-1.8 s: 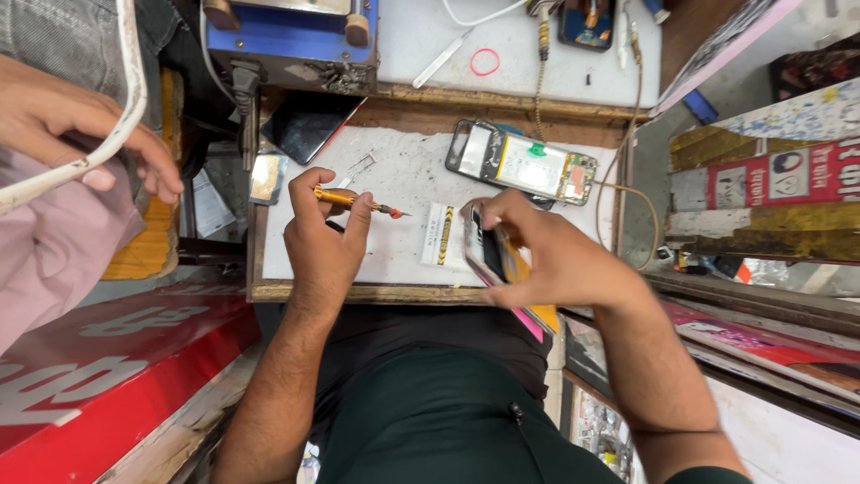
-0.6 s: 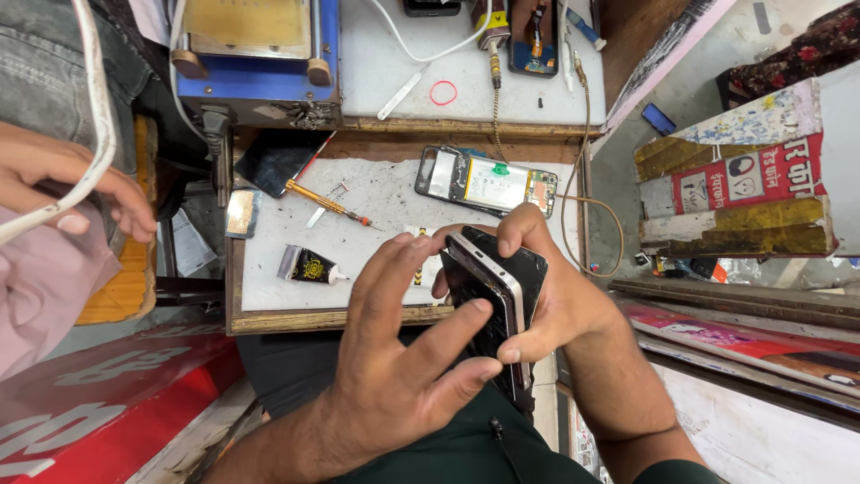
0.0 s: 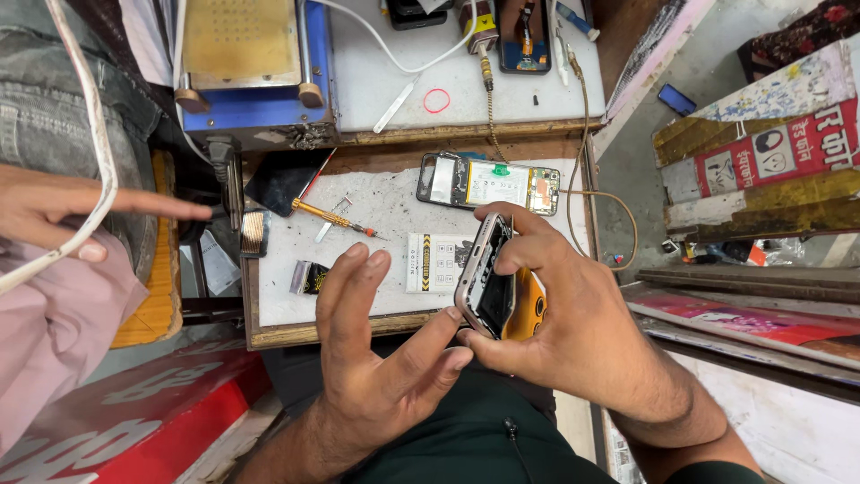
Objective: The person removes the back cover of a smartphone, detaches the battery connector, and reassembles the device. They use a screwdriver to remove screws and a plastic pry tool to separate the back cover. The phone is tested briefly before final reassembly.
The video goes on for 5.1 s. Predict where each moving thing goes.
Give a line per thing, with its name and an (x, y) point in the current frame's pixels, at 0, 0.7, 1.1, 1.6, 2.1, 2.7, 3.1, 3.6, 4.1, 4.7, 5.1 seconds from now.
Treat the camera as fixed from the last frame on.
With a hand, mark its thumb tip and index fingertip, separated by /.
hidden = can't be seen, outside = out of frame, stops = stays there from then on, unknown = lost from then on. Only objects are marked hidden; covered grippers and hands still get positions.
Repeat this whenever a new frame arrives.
silver-framed smartphone body: (486, 280) (489, 277) (492, 277) (500, 285) (532, 292) (496, 273) (448, 291) (461, 282) (497, 283) stops
orange phone back cover: (525, 298) (525, 290) (532, 289) (531, 287) (587, 251) (517, 271) (488, 289) (496, 277) (537, 260) (541, 249) (541, 242)
left hand: (468, 351)/(452, 312) (460, 350)/(449, 308) (469, 359)/(449, 311) (517, 388)/(459, 262) (537, 376)/(465, 276) (508, 371)/(443, 246) (459, 377)/(421, 248) (479, 373)/(423, 248) (509, 361)/(443, 253) (520, 355)/(461, 254) (519, 353)/(461, 253)
right hand: (470, 331)/(510, 259) (482, 341)/(513, 275) (479, 334)/(519, 268) (488, 352)/(530, 253) (545, 343)/(576, 223) (473, 348)/(523, 246) (446, 349)/(491, 261) (464, 338)/(497, 249) (516, 323)/(536, 229) (519, 317)/(538, 223) (519, 312)/(535, 218)

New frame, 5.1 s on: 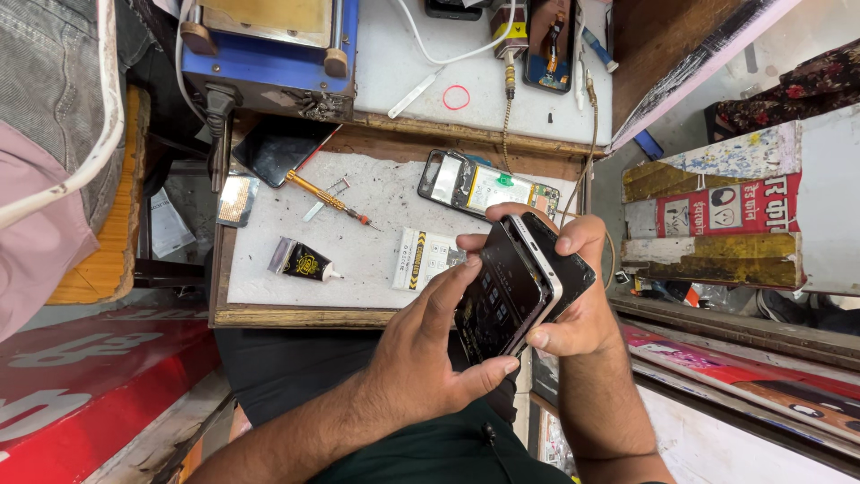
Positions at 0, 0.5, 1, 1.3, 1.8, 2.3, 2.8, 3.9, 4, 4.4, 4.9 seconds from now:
silver-framed smartphone body: (507, 294) (467, 302) (462, 299) (465, 287) (433, 276) (375, 276) (437, 286) (492, 309) (481, 312) (448, 289) (449, 289)
orange phone back cover: (566, 268) (521, 296) (530, 291) (524, 277) (536, 274) (484, 254) (474, 238) stops
left hand: (508, 370)/(471, 262) (451, 371)/(429, 242) (446, 371)/(414, 243) (459, 357)/(419, 240) (441, 333)/(384, 229) (382, 334)/(338, 227) (441, 348)/(390, 248) (466, 382)/(427, 276) (469, 385)/(428, 273) (458, 362)/(418, 237) (430, 340)/(416, 255)
right hand: (526, 332)/(557, 241) (483, 340)/(545, 227) (482, 336)/(548, 231) (482, 322)/(563, 208) (535, 295)/(605, 180) (454, 276)/(460, 203) (451, 331)/(472, 206) (486, 367)/(544, 245) (478, 370)/(530, 248) (441, 340)/(485, 224) (437, 326)/(460, 233)

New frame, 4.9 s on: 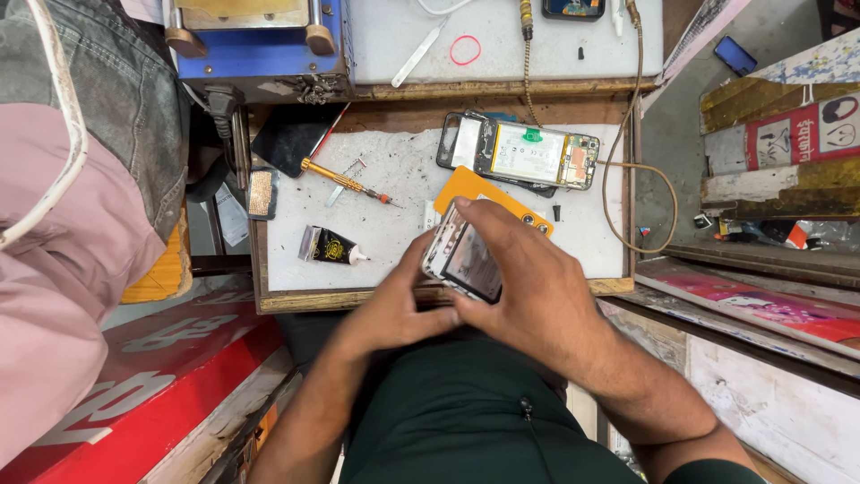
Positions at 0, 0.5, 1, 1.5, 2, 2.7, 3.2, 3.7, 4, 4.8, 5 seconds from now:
gold precision screwdriver: (349, 183) (347, 182) (323, 213) (394, 226) (410, 216) hidden hidden hidden hidden (376, 184) (372, 176)
silver-framed smartphone body: (473, 261) (496, 265) (481, 265) (486, 258) (488, 258) stops
left hand: (460, 313)/(441, 227) (362, 177)/(349, 171) (347, 219)/(281, 179) (421, 229)/(380, 190) (437, 219)/(406, 182) (450, 217)/(438, 189) (447, 211)/(441, 179) (444, 210)/(438, 180) (447, 211)/(435, 181) (392, 190)/(367, 147) (381, 172)/(382, 166)
right hand: (461, 301)/(470, 202) (486, 302)/(450, 227) (461, 299)/(425, 225) (473, 291)/(446, 218) (476, 290)/(449, 216) (478, 286)/(469, 235) (476, 287)/(466, 235) (478, 287)/(466, 238) (478, 284)/(465, 237) (477, 282)/(469, 236) (484, 286)/(481, 233)

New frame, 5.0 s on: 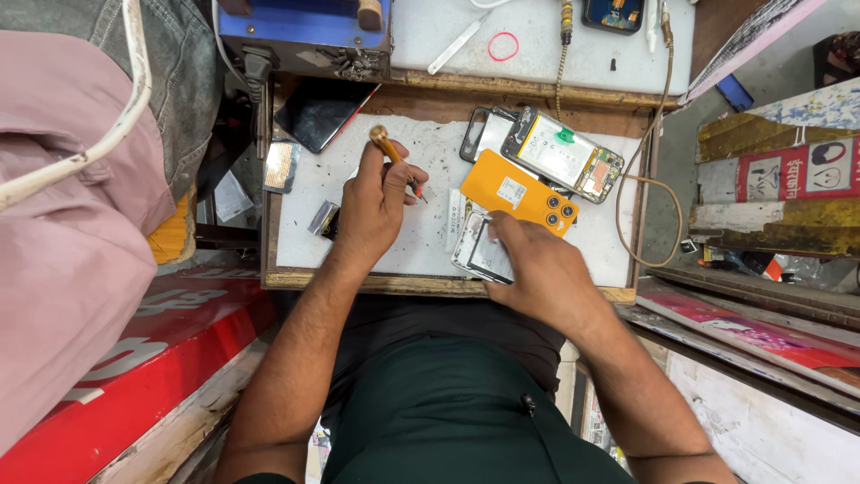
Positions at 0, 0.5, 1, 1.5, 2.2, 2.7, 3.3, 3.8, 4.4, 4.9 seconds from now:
gold precision screwdriver: (398, 161) (390, 146) (406, 158) (417, 163) (417, 163) (417, 163) (417, 163) (417, 163) (433, 177) (375, 149)
silver-framed smartphone body: (505, 255) (522, 259) (508, 263) (511, 260) (516, 270) (513, 270) (492, 264) stops
left hand: (403, 159)/(404, 153) (402, 158)/(400, 151) (410, 176)/(416, 172) (377, 158)/(377, 151) (379, 186)/(366, 192) (395, 200)/(394, 191) (381, 159)/(376, 149) (383, 212)/(373, 195) (392, 206)/(382, 189) (377, 171)/(389, 173)
right hand: (492, 283)/(496, 231) (510, 287)/(519, 222) (492, 292)/(503, 235) (492, 290)/(502, 226) (496, 302)/(508, 243) (494, 301)/(503, 243) (480, 295)/(477, 240) stops

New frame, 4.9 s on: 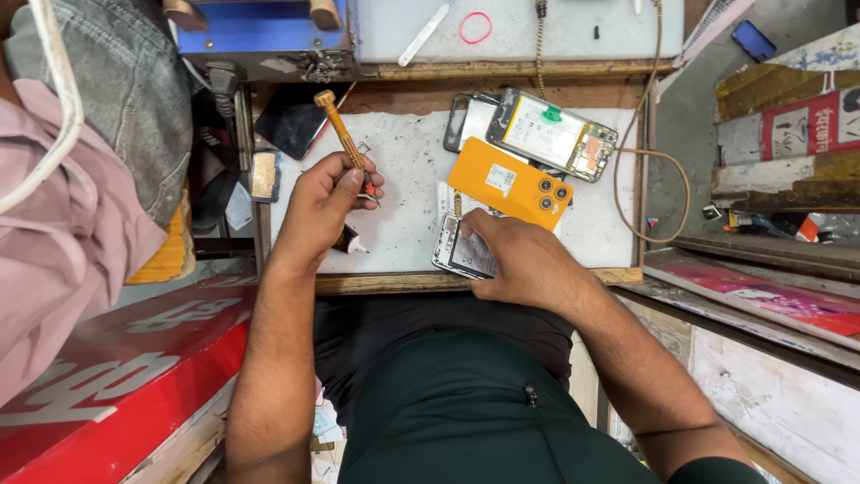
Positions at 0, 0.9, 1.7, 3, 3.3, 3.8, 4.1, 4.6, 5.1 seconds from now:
gold precision screwdriver: (351, 149) (408, 201) hidden hidden hidden hidden hidden hidden hidden
left hand: (361, 170)/(374, 170) (429, 213)/(385, 165) (444, 226)/(445, 196) (445, 222)/(441, 188) (440, 221)/(442, 189) (444, 219)/(433, 187) (446, 219)/(431, 183) (448, 212)/(435, 181) (444, 210)/(434, 174)

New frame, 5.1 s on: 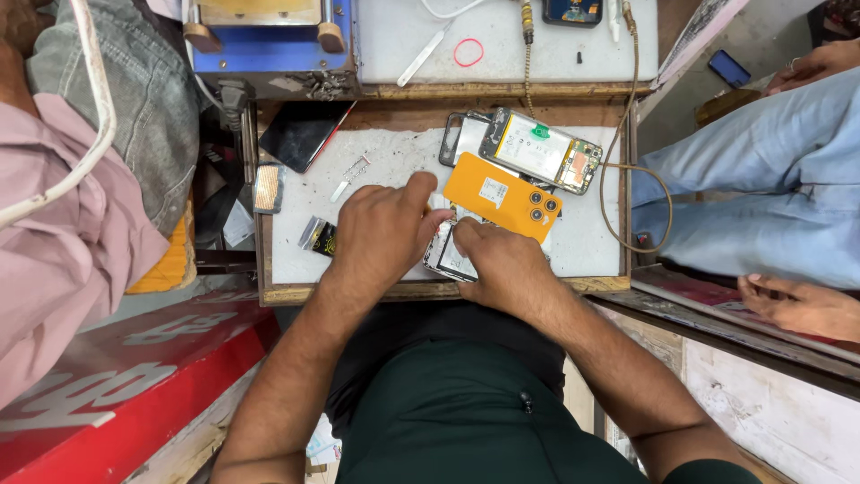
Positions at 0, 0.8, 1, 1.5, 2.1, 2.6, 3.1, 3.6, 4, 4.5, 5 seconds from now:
gold precision screwdriver: hidden (405, 200) (413, 205) (397, 195) (430, 237) (434, 239) (418, 244) (415, 232) (416, 223) (416, 229) (409, 217)
left hand: (440, 221)/(430, 186) (422, 213)/(389, 150) (428, 215)/(407, 162) (407, 209)/(404, 163) (423, 241)/(429, 235) (426, 243)/(434, 232) (433, 248)/(434, 236) (429, 239)/(431, 234) (424, 230)/(431, 221) (435, 242)/(436, 226) (425, 216)/(402, 175)
right hand: (467, 285)/(467, 248) (467, 286)/(469, 251) (468, 285)/(470, 251) (467, 286)/(470, 252) (467, 286)/(468, 243) (468, 287)/(466, 243) (468, 286)/(468, 242) (468, 282)/(467, 236) (469, 276)/(465, 228) (468, 279)/(466, 232) (473, 288)/(473, 246)

